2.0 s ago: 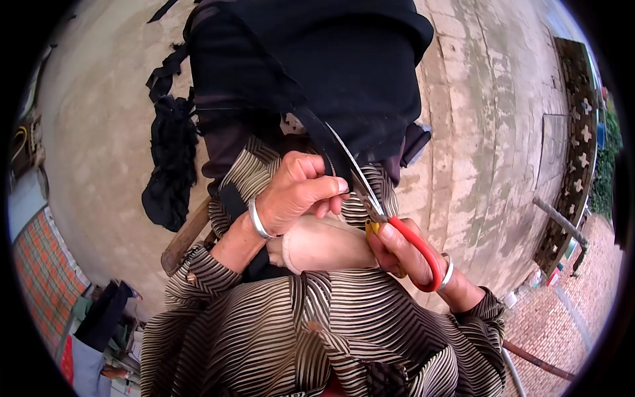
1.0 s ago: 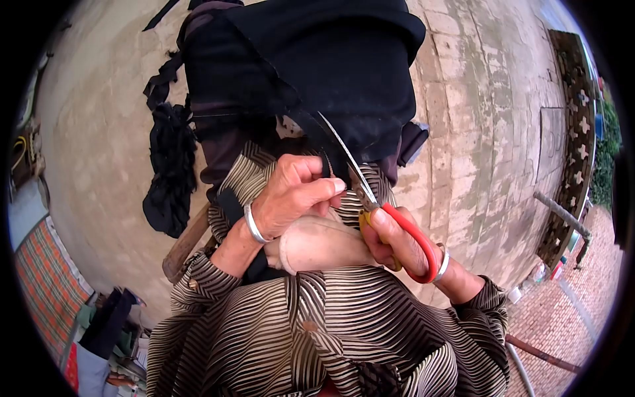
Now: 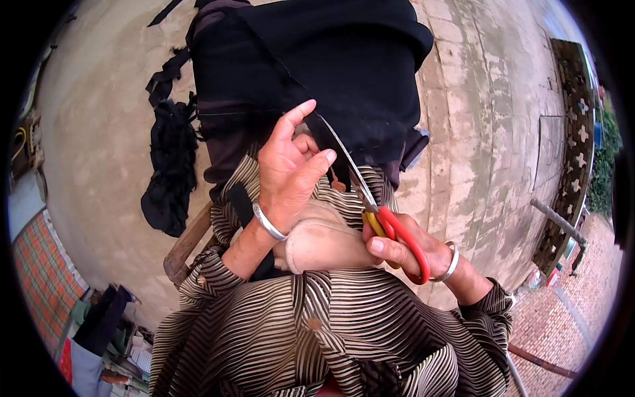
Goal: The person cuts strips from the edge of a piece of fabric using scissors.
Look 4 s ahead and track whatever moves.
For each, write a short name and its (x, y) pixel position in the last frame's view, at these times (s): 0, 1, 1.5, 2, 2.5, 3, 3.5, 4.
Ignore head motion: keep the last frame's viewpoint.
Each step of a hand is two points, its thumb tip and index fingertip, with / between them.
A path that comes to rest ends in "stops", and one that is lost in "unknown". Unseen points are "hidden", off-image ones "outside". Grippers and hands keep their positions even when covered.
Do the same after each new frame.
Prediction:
scissors with red and yellow handles: (372, 206) (369, 199) (363, 185) (368, 194) (360, 175) (362, 183) (357, 171) (353, 166)
large black fabric piece: (325, 74) (329, 71) (325, 66) (327, 66) (325, 63) stops
left hand: (334, 153)/(317, 105) (332, 139)/(313, 88) (329, 141)/(299, 77) (331, 134)/(308, 79) (324, 138)/(293, 73) (326, 129)/(301, 73) (325, 133)/(294, 69) (316, 115)/(297, 67)
right hand: (368, 243)/(373, 245) (365, 214)/(379, 237) (358, 217)/(365, 222) (360, 208)/(379, 226) (350, 207)/(362, 211) (348, 208)/(373, 211) (340, 196)/(365, 195) (339, 199)/(355, 200)

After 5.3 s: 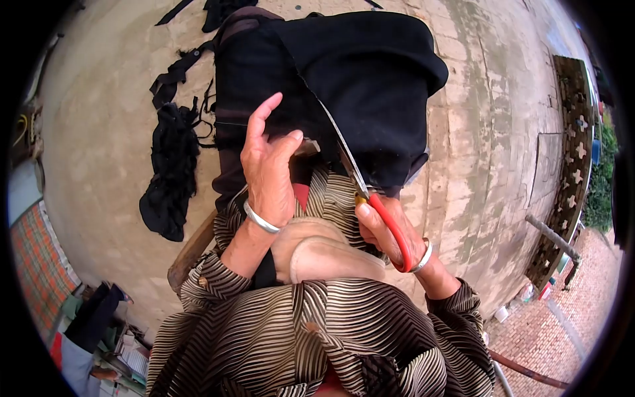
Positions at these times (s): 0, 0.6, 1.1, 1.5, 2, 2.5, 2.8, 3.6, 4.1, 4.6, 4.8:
scissors with red and yellow handles: (363, 193) (358, 189) (363, 185) (359, 191) (354, 194) (359, 190) (361, 185) (355, 180) (358, 191) (358, 182) (358, 183)
left hand: (306, 137)/(290, 95) (298, 93)/(327, 71) (291, 97)/(300, 82) (308, 102)/(290, 97) (309, 113)/(274, 113) (312, 115)/(317, 119) (315, 119)/(316, 127) (311, 128)/(311, 133) (314, 130)/(314, 135) (312, 130)/(315, 138) (313, 128)/(313, 142)
right hand: (354, 206)/(371, 227) (348, 209)/(373, 213) (354, 203)/(373, 219) (350, 210)/(371, 220) (340, 215)/(367, 213) (345, 212)/(367, 212) (362, 214)/(357, 213) (352, 216)/(358, 212) (345, 211)/(365, 219) (348, 212)/(360, 211) (347, 216)/(367, 213)

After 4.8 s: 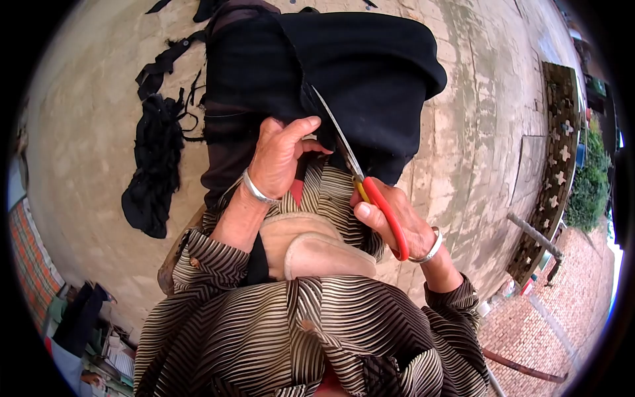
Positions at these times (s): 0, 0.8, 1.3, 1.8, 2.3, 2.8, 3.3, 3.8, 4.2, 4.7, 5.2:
scissors with red and yellow handles: (358, 177) (360, 180) (357, 183) (356, 180) (353, 177) (347, 163) (347, 158) (344, 148) (338, 135) (335, 126) (334, 119)
left hand: (315, 121)/(314, 135) (307, 115)/(313, 126) (312, 118)/(325, 137) (311, 125)/(320, 146) (311, 128)/(320, 142) (311, 131)/(322, 140) (317, 131)/(306, 152) (314, 128)/(304, 147) (307, 137)/(308, 142) (311, 137)/(322, 126) (309, 137)/(322, 120)
right hand: (349, 209)/(365, 207) (360, 204)/(350, 220) (355, 210)/(348, 219) (353, 211)/(349, 207) (347, 198)/(357, 210) (338, 187)/(349, 197) (339, 175)/(349, 191) (337, 156)/(347, 182) (328, 143)/(342, 171) (328, 140)/(337, 162) (327, 125)/(337, 156)

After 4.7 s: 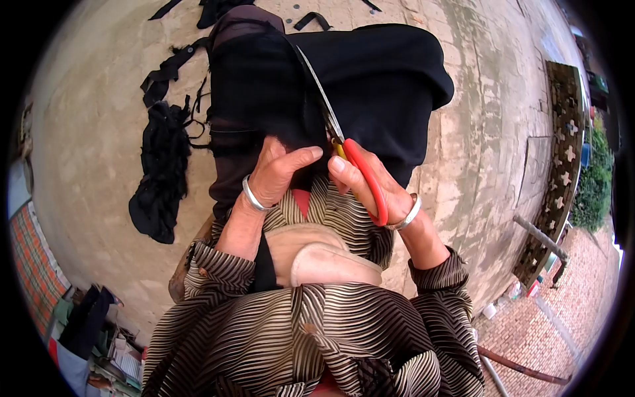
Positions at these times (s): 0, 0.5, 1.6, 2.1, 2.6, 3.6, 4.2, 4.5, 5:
scissors with red and yellow handles: (339, 139) (338, 131) (330, 133) (332, 146) (336, 151) (312, 156) (303, 124) (299, 126) (296, 118)
large black fabric piece: (362, 91) (361, 89) (376, 87) (367, 93) (367, 84) (337, 72) (325, 41) (326, 53) (330, 60)
left hand: (316, 149)/(327, 138) (314, 149)/(326, 132) (264, 45)/(254, 41) (307, 43)/(273, 47) (306, 13)/(317, 11) (251, 34)/(254, 45) (242, 9)/outside (211, 50)/(195, 24) (243, 91)/(254, 64)
right hand: (332, 154)/(342, 174) (331, 139)/(342, 168) (317, 141)/(337, 161) (317, 159)/(344, 171) (317, 166)/(344, 173) (299, 178)/(332, 184) (285, 141)/(321, 155) (285, 144)/(315, 159) (278, 147)/(305, 156)

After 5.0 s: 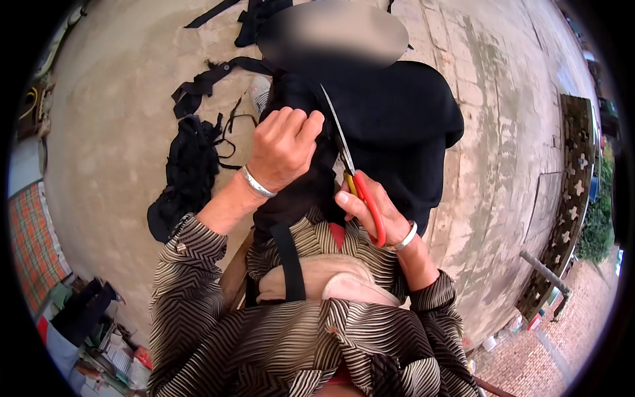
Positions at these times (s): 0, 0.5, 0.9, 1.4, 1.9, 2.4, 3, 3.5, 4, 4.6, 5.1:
scissors with red and yellow handles: (350, 168) (348, 168) (347, 170) (340, 162) (336, 159) (333, 147) (325, 130) (320, 121) (316, 116) (313, 108) (311, 107)
large black fabric piece: (387, 119) (386, 120) (388, 121) (385, 119) (386, 119) (387, 117) (391, 112) (395, 112) (398, 110) (401, 109) (403, 109)
left hand: (301, 134)/(318, 112) (303, 142)/(314, 124) (298, 139)/(315, 122) (294, 139)/(306, 122) (292, 144)/(299, 123) (288, 144)/(298, 125) (290, 150)/(298, 131) (293, 153)/(300, 138) (293, 153)/(299, 140) (297, 155)/(303, 142) (299, 161)/(305, 146)
right hand: (335, 195)/(352, 201) (334, 193)/(353, 202) (338, 182)/(352, 203) (327, 186)/(340, 197) (329, 171)/(347, 199) (325, 157)/(345, 191) (314, 134)/(344, 176) (303, 139)/(337, 164) (301, 126)/(339, 161) (301, 116)/(343, 148) (296, 129)/(340, 161)

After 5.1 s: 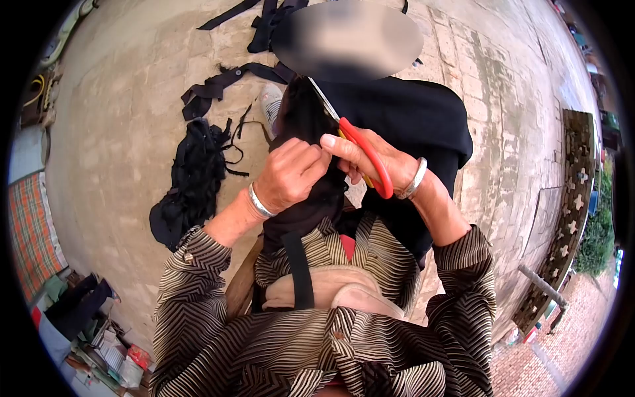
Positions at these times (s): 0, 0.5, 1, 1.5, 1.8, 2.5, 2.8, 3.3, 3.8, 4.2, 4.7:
scissors with red and yellow handles: (336, 118) (322, 110) (357, 172) (417, 207) (451, 201) (497, 222) (446, 224) (488, 208) hidden (562, 45) (589, 195)
large black fabric piece: (415, 124) (414, 120) (406, 141) (406, 141) (406, 141) (406, 141) (409, 134) (410, 154) (482, 73) (440, 34) (411, 125)
frayed black fabric strip: hidden (298, 128) (236, 148) (216, 160) (292, 163) (253, 165) (253, 165) (253, 165) (253, 165) (253, 165) hidden
left hand: (320, 167)/(327, 153) (298, 161)/(310, 148) (200, 140)/(204, 130) (185, 168)/(187, 156) (315, 207)/(330, 180) (244, 135)/(234, 122) (328, 81)/(332, 51) (337, 113)/(356, 80) outside outside (329, 193)/(338, 186)
right hand: (323, 137)/(358, 168) (313, 128)/(351, 152) (353, 221)/(387, 189) (395, 231)/(422, 217) (433, 214)/(431, 214) (465, 224)/(470, 223) (437, 227)/(452, 208) (471, 210)/(480, 199) unknown

